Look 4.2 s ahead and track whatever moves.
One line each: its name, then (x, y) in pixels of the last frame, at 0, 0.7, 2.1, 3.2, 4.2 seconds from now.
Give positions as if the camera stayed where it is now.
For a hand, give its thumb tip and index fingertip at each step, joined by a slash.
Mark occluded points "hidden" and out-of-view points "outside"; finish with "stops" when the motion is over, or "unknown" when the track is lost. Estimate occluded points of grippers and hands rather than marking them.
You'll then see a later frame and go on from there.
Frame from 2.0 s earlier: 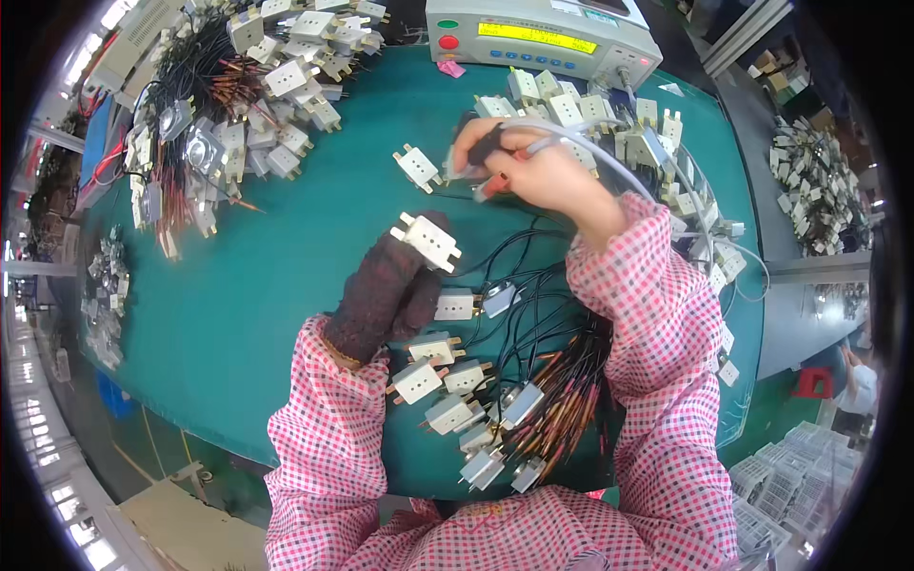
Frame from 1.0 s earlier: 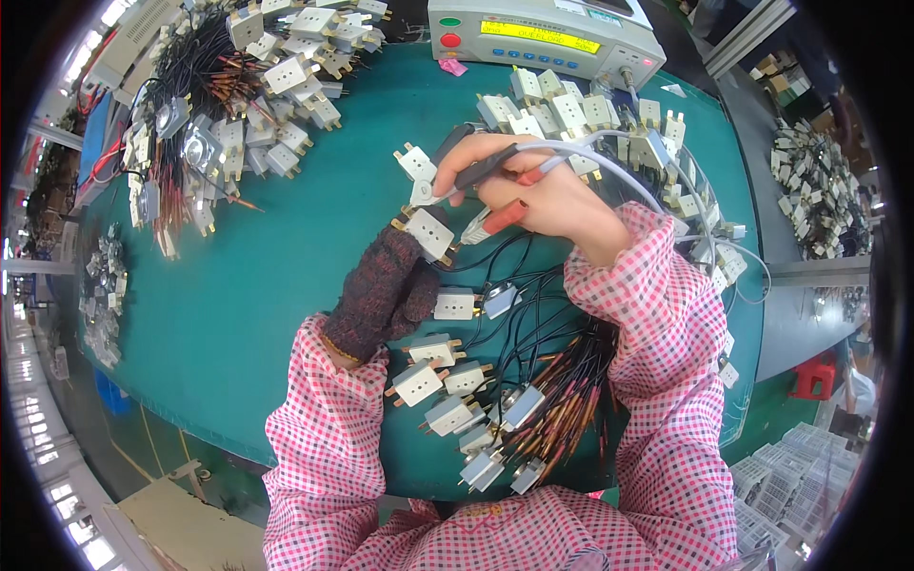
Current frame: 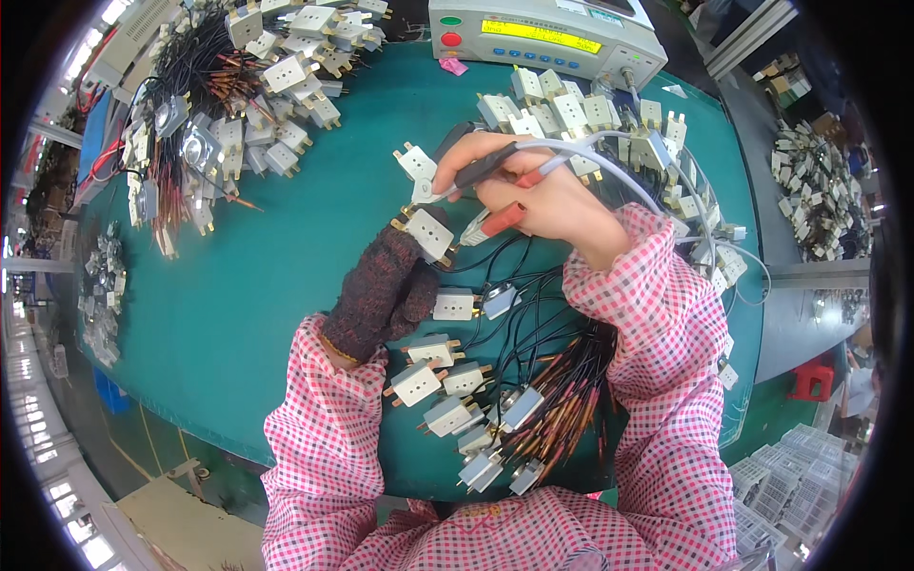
pair of red and black test clips with grey leads: (477, 198) (489, 198) (537, 135) (472, 187) (480, 171)
white thermostat with black lead: (428, 234) (438, 231) (484, 398) (447, 340) (447, 340)
white thermostat with black lead: (416, 163) (416, 163) (416, 163) (418, 206) (426, 203)
left hand: (403, 233)/(435, 242) (412, 235)/(442, 247) (407, 306)/(447, 333) (395, 210)/(428, 218) (401, 213)/(433, 222)
right hand: (486, 193)/(448, 194) (489, 197)/(453, 195) (530, 136)/(495, 112) (466, 181)/(441, 178) (486, 166)/(458, 163)

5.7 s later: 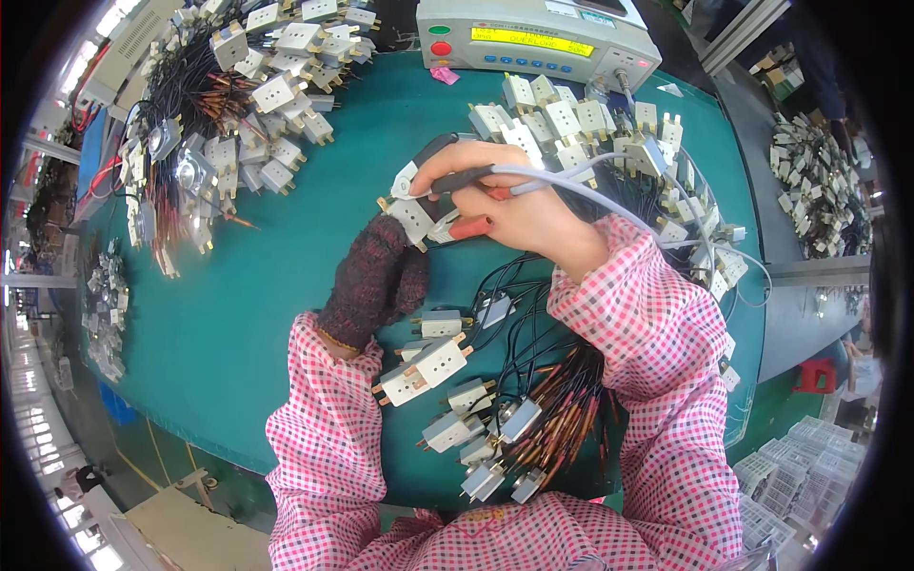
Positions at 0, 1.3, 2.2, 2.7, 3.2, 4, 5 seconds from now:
pair of red and black test clips with grey leads: (457, 204) (496, 219) (563, 206) (554, 253) (524, 274) (527, 271) (540, 234)
white thermostat with black lead: (410, 220) (426, 301) (505, 470) (471, 425) stops
white thermostat with black lead: (465, 180) (465, 180) (465, 180) (453, 281) (481, 305) (485, 304) (511, 382)
white thermostat with black lead: hidden hidden hidden (449, 225) (449, 225) (449, 225) (487, 288)
left hand: (389, 222)/(421, 252) (383, 270)/(447, 265) (494, 482)/(511, 446) (460, 300)/(463, 257) (474, 323)/(494, 277) (464, 311)/(477, 276) (472, 308)/(462, 244)
right hand: (454, 196)/(426, 193) (509, 199)/(480, 189) (551, 207)/(530, 188) (566, 235)/(543, 226) (539, 280)/(502, 276) (539, 274)/(510, 274) (548, 227)/(517, 218)

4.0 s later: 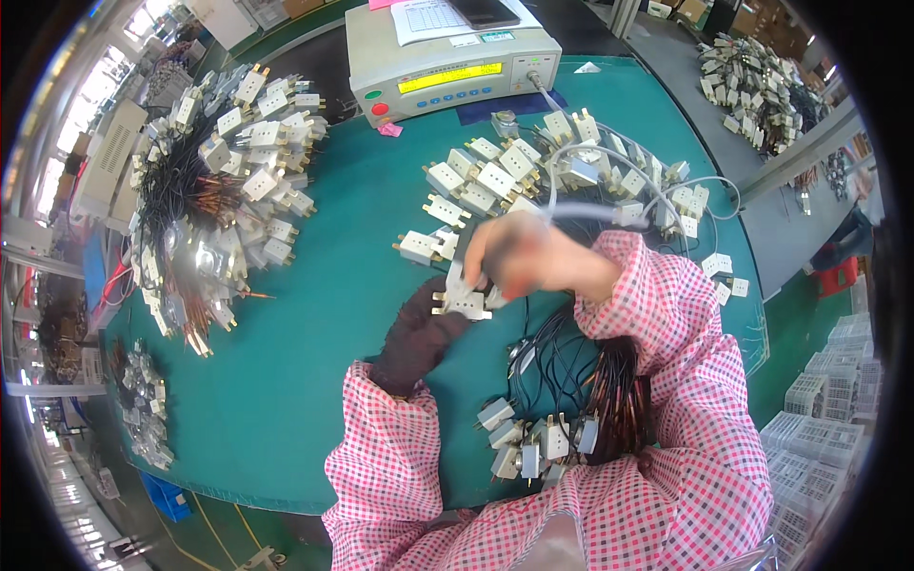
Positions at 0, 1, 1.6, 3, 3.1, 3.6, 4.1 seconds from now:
pair of red and black test clips with grey leads: (488, 267) (494, 235) (490, 272) (499, 229) (500, 229) (487, 250) (468, 281)
white thermostat with black lead: (464, 303) (483, 342) stops
white thermostat with black lead: (418, 247) (458, 288) (462, 296) (473, 330) (486, 341) (481, 354) (481, 354)
white thermostat with black lead: (448, 244) (448, 244) (448, 244) (448, 244) (448, 244) (415, 308) (431, 318)
left hand: (458, 319)/(462, 288) (461, 313)/(440, 265) (454, 312)/(448, 274) (428, 328)/(454, 308) (439, 333)/(453, 318) (408, 328)/(425, 296) (420, 313)/(450, 310)
right hand: (500, 266)/(475, 272) (499, 228)/(471, 229) (497, 268)/(471, 276) (495, 228)/(477, 230) (497, 224)/(478, 227) (487, 251)/(460, 248) (480, 287)/(447, 290)

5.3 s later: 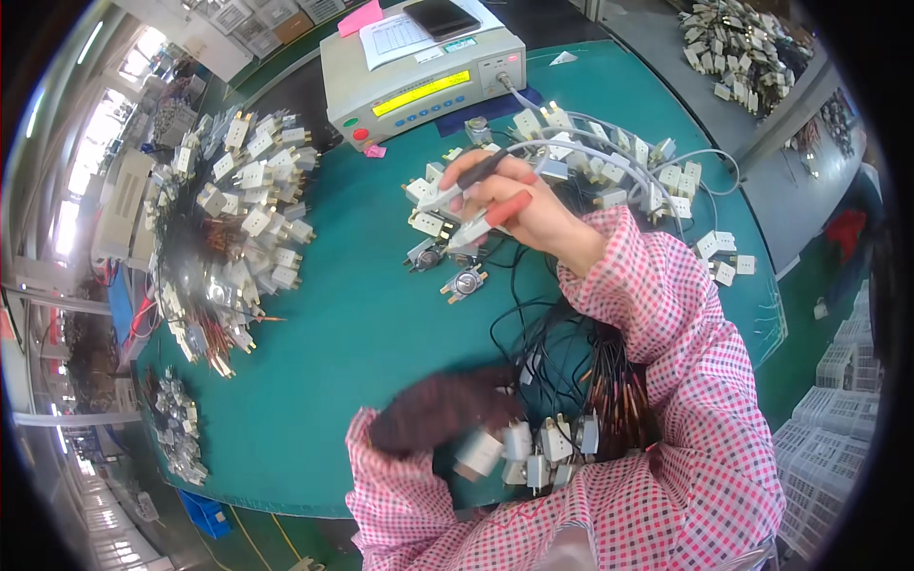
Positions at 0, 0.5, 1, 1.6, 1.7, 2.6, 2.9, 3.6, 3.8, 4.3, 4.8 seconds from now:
pair of red and black test clips with grey leads: (480, 197) (488, 197) (478, 195) (482, 248) (482, 253) (495, 259) (494, 258) (492, 263) (494, 236) (498, 212) (476, 217)
white thermostat with black lead: (481, 454) (456, 415) stops
white thermostat with black lead: (516, 440) (491, 414) stops
white thermostat with black lead: (464, 283) (464, 283) (464, 295) (465, 311) (466, 310) (478, 300) (477, 299) (478, 300) (488, 302) stops
left hand: (480, 404)/(495, 392) (487, 280)/(458, 250) (492, 242)/(468, 230) (478, 324)/(446, 297) (478, 325)/(445, 299) (479, 317)/(469, 265) (477, 317)/(468, 268) (476, 318)/(468, 269) (472, 310)/(470, 264) (478, 297)/(458, 264) (463, 277)/(436, 249)
right hand: (478, 193)/(450, 184) (474, 193)/(457, 183) (472, 191)/(453, 180) (484, 244)/(458, 246) (482, 258)/(456, 262) (494, 265)/(473, 273) (492, 266)/(469, 273) (488, 269)/(486, 283) (495, 234)/(476, 239) (495, 210)/(475, 213) (473, 222)/(459, 223)

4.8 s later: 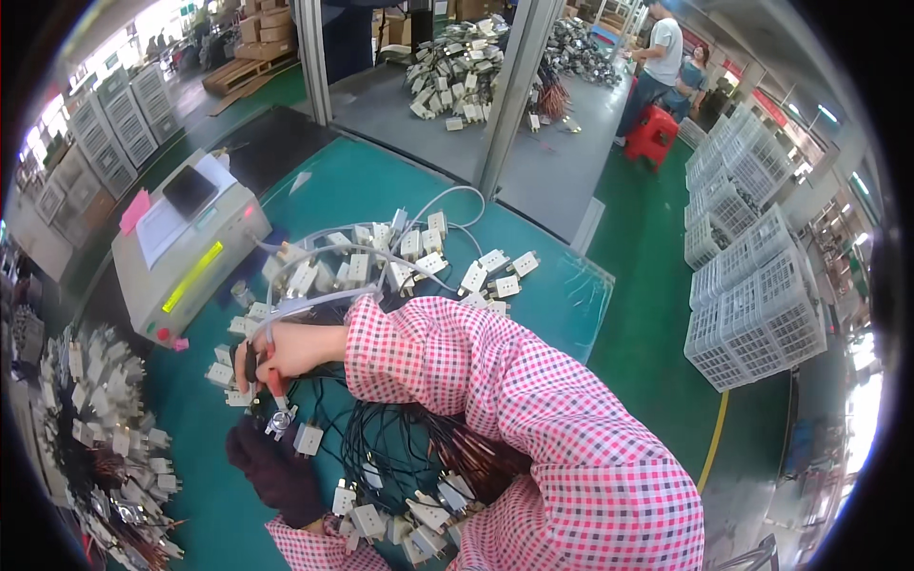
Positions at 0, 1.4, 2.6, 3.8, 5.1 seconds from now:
pair of red and black test clips with grey leads: (263, 375) (256, 361) (266, 397) (274, 412) (258, 365)
white thermostat with black lead: hidden (243, 448) (268, 449) (276, 444) hidden
left hand: (283, 428)/(249, 417) (228, 458)/(236, 431) (284, 453)/(273, 425) (286, 449)/(273, 421) (301, 415)/(284, 409)
right hand: (263, 380)/(253, 387) (254, 367)/(238, 372) (265, 402)/(248, 406) (277, 416)/(261, 427) (262, 376)/(242, 376)

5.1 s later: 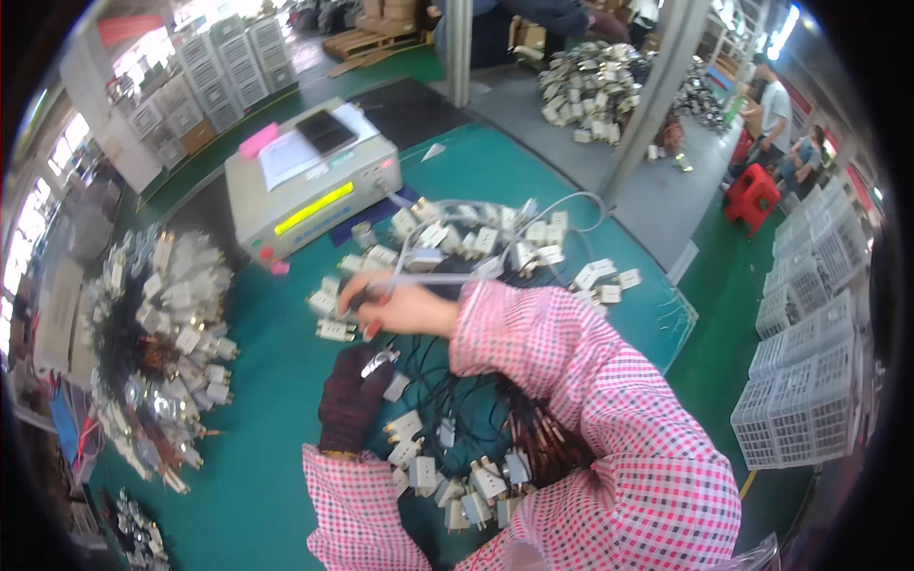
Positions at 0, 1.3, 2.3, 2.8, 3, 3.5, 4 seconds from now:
pair of red and black test clips with grey leads: (364, 307) (343, 312) (351, 321) (360, 321) (356, 323) (354, 326) (362, 270)
white thermostat with black lead: (378, 363) (314, 361) (341, 357) (350, 357) (351, 354) (355, 360) (400, 413)
left hand: (388, 365)/(371, 356) (311, 363)/(308, 352) (326, 365)/(333, 338) (331, 364)/(337, 335) (329, 362)/(335, 334) (334, 369)/(335, 340) (291, 368)/(300, 351)
right hand: (364, 318)/(345, 313) (341, 305)/(316, 302) (350, 323)/(333, 326) (362, 324)/(342, 326) (357, 329)/(340, 329) (353, 333)/(339, 334) (359, 265)/(340, 267)

